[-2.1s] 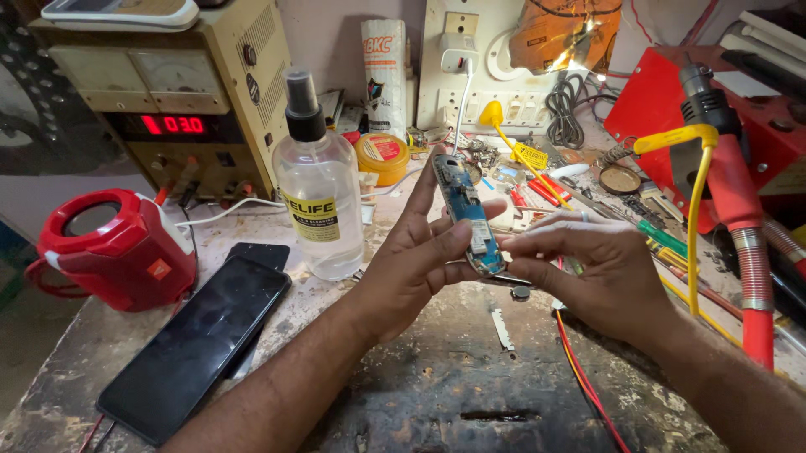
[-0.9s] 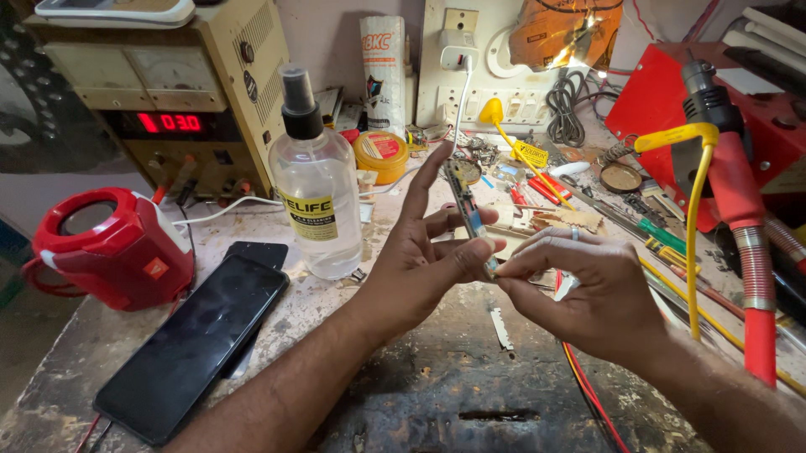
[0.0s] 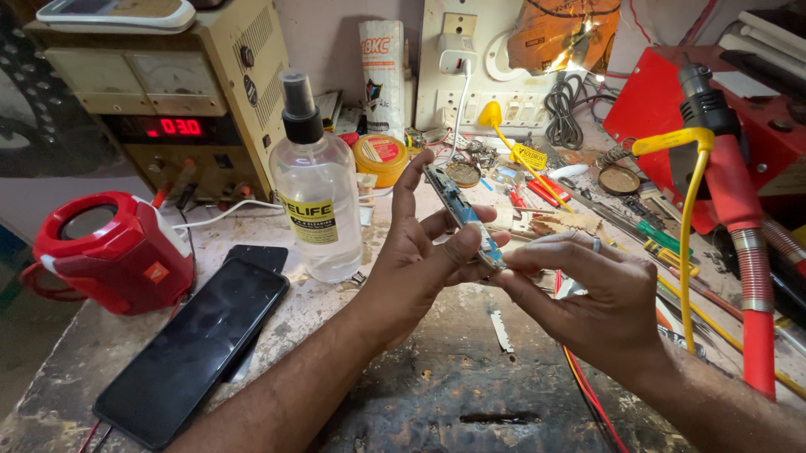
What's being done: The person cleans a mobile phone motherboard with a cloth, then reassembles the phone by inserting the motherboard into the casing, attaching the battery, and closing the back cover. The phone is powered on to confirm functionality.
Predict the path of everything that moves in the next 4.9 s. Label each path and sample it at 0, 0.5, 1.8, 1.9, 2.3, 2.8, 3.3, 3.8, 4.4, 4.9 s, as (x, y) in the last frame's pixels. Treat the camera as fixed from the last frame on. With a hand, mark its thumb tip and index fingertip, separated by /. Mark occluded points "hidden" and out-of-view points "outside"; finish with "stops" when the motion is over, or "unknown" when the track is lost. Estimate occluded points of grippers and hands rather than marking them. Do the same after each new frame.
keypad phone body with blue motherboard: (463, 218) (455, 213) (482, 261) (482, 260) (487, 258) (482, 276) (476, 319) (476, 321) (479, 306) (473, 237)
cream phone housing frame with cutouts: hidden hidden (511, 222) (511, 222) (511, 222) (511, 222) (511, 222) (511, 222) (531, 207) (465, 244)
beige cleaning cloth: (567, 224) (567, 224) (567, 224) (567, 224) (567, 224) (580, 222) (591, 220) (599, 219) stops
left hand: (470, 232)/(421, 156) (465, 233)/(412, 154) (467, 251)/(475, 246) (471, 253)/(476, 247) (469, 250)/(476, 239) (470, 257)/(474, 255) (478, 311)/(467, 287) (469, 355)/(465, 286) (464, 325)/(462, 279) (471, 269)/(458, 212)
right hand: (507, 278)/(514, 260) (501, 272)/(514, 252) (495, 264)/(485, 245) (495, 263)/(485, 245) (503, 259)/(493, 243) (500, 266)/(490, 256) (521, 265)/(522, 227) (594, 233)/(587, 225) (554, 231)/(562, 176) (519, 275)/(511, 205)

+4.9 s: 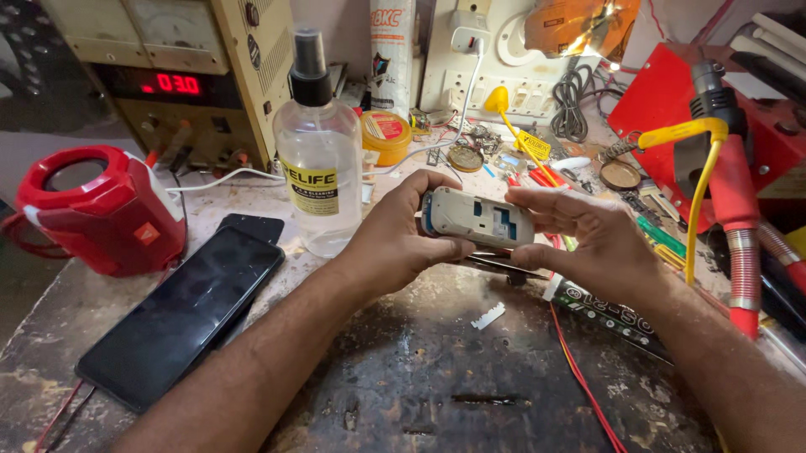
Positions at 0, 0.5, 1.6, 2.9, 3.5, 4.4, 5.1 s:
keypad phone body with blue motherboard: (474, 221) (476, 230) (482, 231) (455, 283) (452, 298) (466, 275) (442, 218)
cream phone housing frame with cutouts: (480, 218) (482, 222) (487, 222) (466, 268) (477, 254) (519, 208) (508, 204)
left hand: (470, 253)/(460, 195) (460, 218)/(464, 197) (478, 240)/(479, 217) (471, 270)/(478, 245) (475, 267)/(470, 239) (465, 285)/(478, 264) (451, 219)/(422, 184)
right hand: (517, 262)/(513, 192) (513, 263)/(509, 203) (519, 239)/(506, 209) (493, 293)/(479, 236) (480, 302)/(473, 241) (535, 218)/(562, 183) (505, 254)/(508, 248)

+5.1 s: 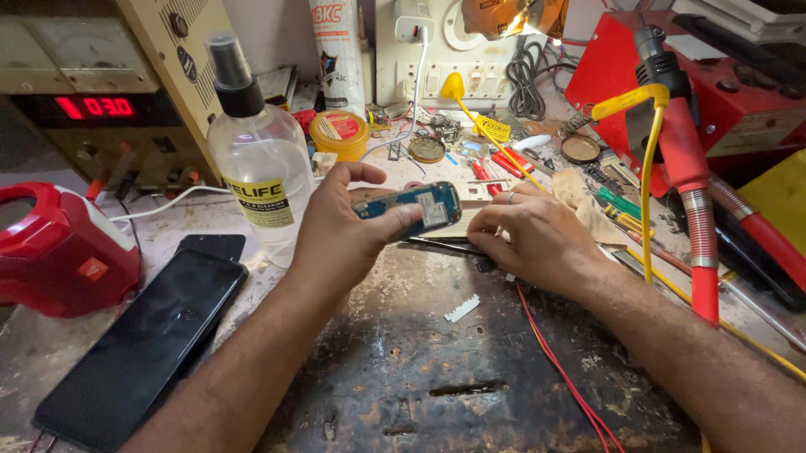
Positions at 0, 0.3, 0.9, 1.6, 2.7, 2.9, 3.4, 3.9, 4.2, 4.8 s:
keypad phone body with blue motherboard: (407, 211) (400, 195) (418, 220) (397, 224) (415, 212) (422, 211) (433, 207) (441, 201) (436, 197) (439, 192)
cream phone back cover: (456, 224) (451, 213) (472, 193) (454, 194) (408, 272) stops
red phone battery: hidden (466, 228) (466, 228) (466, 228) (463, 222) (471, 210) (476, 200) (456, 212) (448, 213) (449, 208)
left hand: (415, 212)/(383, 180) (406, 187)/(371, 165) (419, 209)/(385, 182) (405, 187)/(394, 181) (410, 202)/(402, 176) (414, 199)/(409, 171) (430, 213)/(413, 143) (442, 223)/(420, 139) (440, 219)/(419, 137) (448, 224)/(420, 138)
right hand: (475, 239)/(478, 233) (481, 224)/(484, 220) (499, 203)/(508, 200) (484, 201)/(494, 196) (467, 230)/(473, 214) (467, 221)/(464, 200) (492, 206)/(492, 182) (471, 225)/(473, 205) (455, 250)/(460, 204) (461, 246)/(470, 200)

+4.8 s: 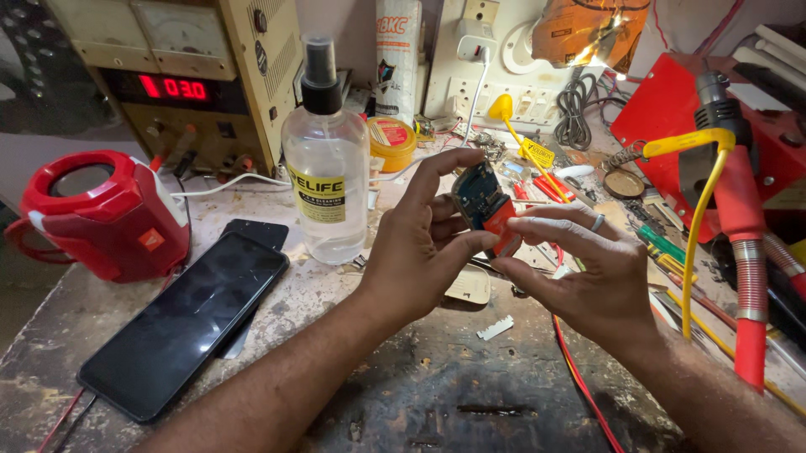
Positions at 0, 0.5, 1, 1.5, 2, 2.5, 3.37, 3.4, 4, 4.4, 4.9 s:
keypad phone body with blue motherboard: (485, 210) (489, 209) (473, 213) (462, 206) (473, 212) (478, 213) (495, 202) (494, 202) (481, 208) (469, 214) (467, 215)
red phone battery: (501, 228) (504, 225) (492, 227) (484, 213) (495, 213) (500, 215) (509, 197) (508, 197) hidden hidden hidden
left hand: (491, 243)/(474, 155) (493, 242)/(479, 156) (489, 231)/(446, 165) (474, 206)/(426, 156) (485, 211)/(439, 159) (487, 213)/(443, 163) (478, 203)/(442, 160) (482, 206)/(440, 157) (481, 217)/(435, 156) (476, 217)/(427, 167) (479, 219)/(444, 179)
right hand: (500, 267)/(515, 222) (504, 266)/(517, 219) (491, 269)/(515, 214) (507, 262)/(511, 242) (528, 252)/(527, 242) (524, 253)/(524, 245) (530, 232)/(545, 210) (531, 232)/(545, 208) (525, 237)/(525, 219) (513, 244)/(509, 229) (513, 246)/(509, 233)

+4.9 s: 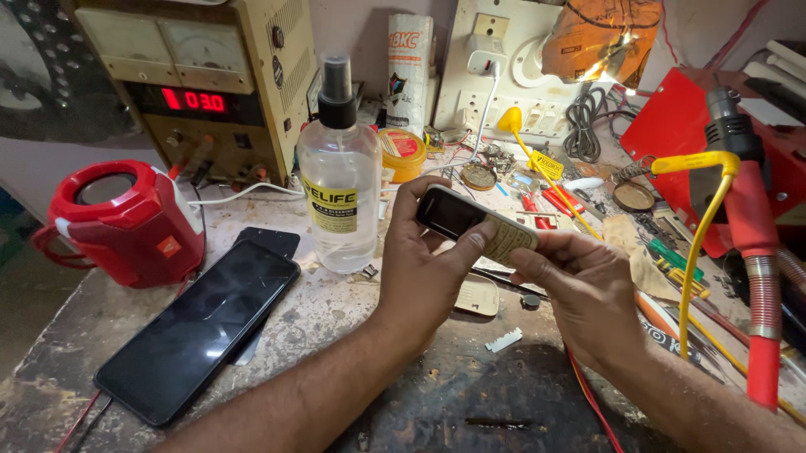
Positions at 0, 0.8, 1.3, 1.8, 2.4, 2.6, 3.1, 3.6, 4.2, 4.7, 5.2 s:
left hand: (489, 231)/(454, 191) (486, 233)/(453, 190) (484, 237)/(451, 196) (477, 242)/(446, 199) (477, 241)/(446, 198) (477, 241)/(447, 198) (477, 242)/(446, 199) (477, 243)/(446, 198) (478, 241)/(447, 198) (425, 199)/(463, 193) (434, 201)/(474, 199)
right hand: (522, 258)/(518, 245) (532, 261)/(525, 249) (533, 266)/(525, 254) (527, 268)/(520, 256) (526, 269)/(518, 258) (526, 268)/(518, 257) (525, 268)/(518, 258) (525, 268)/(517, 258) (527, 265)/(519, 257) (540, 250)/(528, 240) (542, 248)/(526, 242)

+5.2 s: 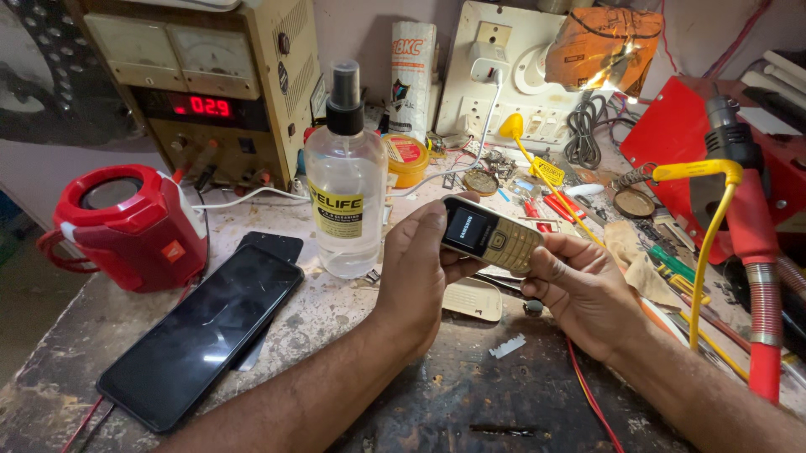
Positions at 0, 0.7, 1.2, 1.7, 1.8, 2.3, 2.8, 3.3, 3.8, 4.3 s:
keypad phone body with blue motherboard: (491, 237) (490, 235) (489, 233) (489, 232) (489, 232) (485, 233) (472, 239) (460, 246) (454, 245) (466, 239)
left hand: (436, 207)/(476, 205) (436, 208)/(476, 205) (433, 199)/(455, 205) (440, 194)/(457, 208) (442, 192)/(456, 204) (431, 191)/(468, 175) (393, 187)/(488, 188) (387, 189)/(474, 209) (377, 185)/(471, 213) (399, 182)/(498, 205)
right hand: (543, 254)/(528, 248) (544, 253)/(528, 245) (545, 255)/(535, 246) (539, 259)/(529, 245) (538, 263)/(530, 247) (536, 269)/(528, 254) (518, 284)/(516, 262) (501, 296)/(511, 267) (497, 294)/(496, 270) (506, 280)/(509, 258)

